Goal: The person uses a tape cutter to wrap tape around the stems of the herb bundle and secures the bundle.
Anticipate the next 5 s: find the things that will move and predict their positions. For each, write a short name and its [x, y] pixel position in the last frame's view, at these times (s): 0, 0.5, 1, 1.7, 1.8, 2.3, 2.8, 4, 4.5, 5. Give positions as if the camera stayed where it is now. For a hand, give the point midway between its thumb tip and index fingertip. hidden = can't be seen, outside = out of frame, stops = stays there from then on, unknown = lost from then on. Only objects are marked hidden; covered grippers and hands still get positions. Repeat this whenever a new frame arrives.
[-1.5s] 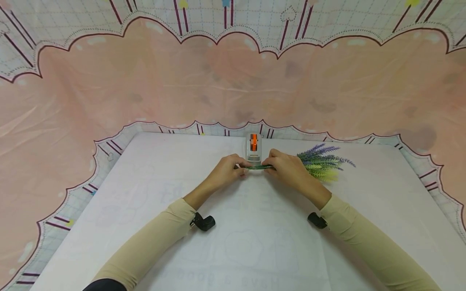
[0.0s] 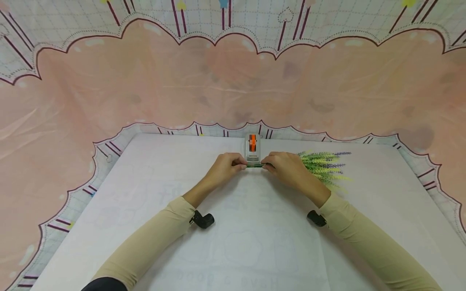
purple and yellow-green herb bundle: [307, 165] [306, 164] [306, 164] [304, 161] [305, 160] [306, 162] [304, 157] stops

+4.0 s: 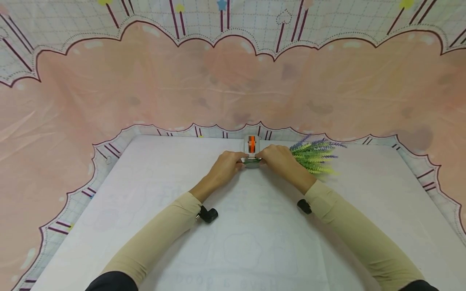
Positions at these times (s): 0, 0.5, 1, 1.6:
purple and yellow-green herb bundle: [302, 155] [302, 155] [302, 158] [305, 165]
right hand: [252, 161] [252, 161] [251, 162] [258, 173]

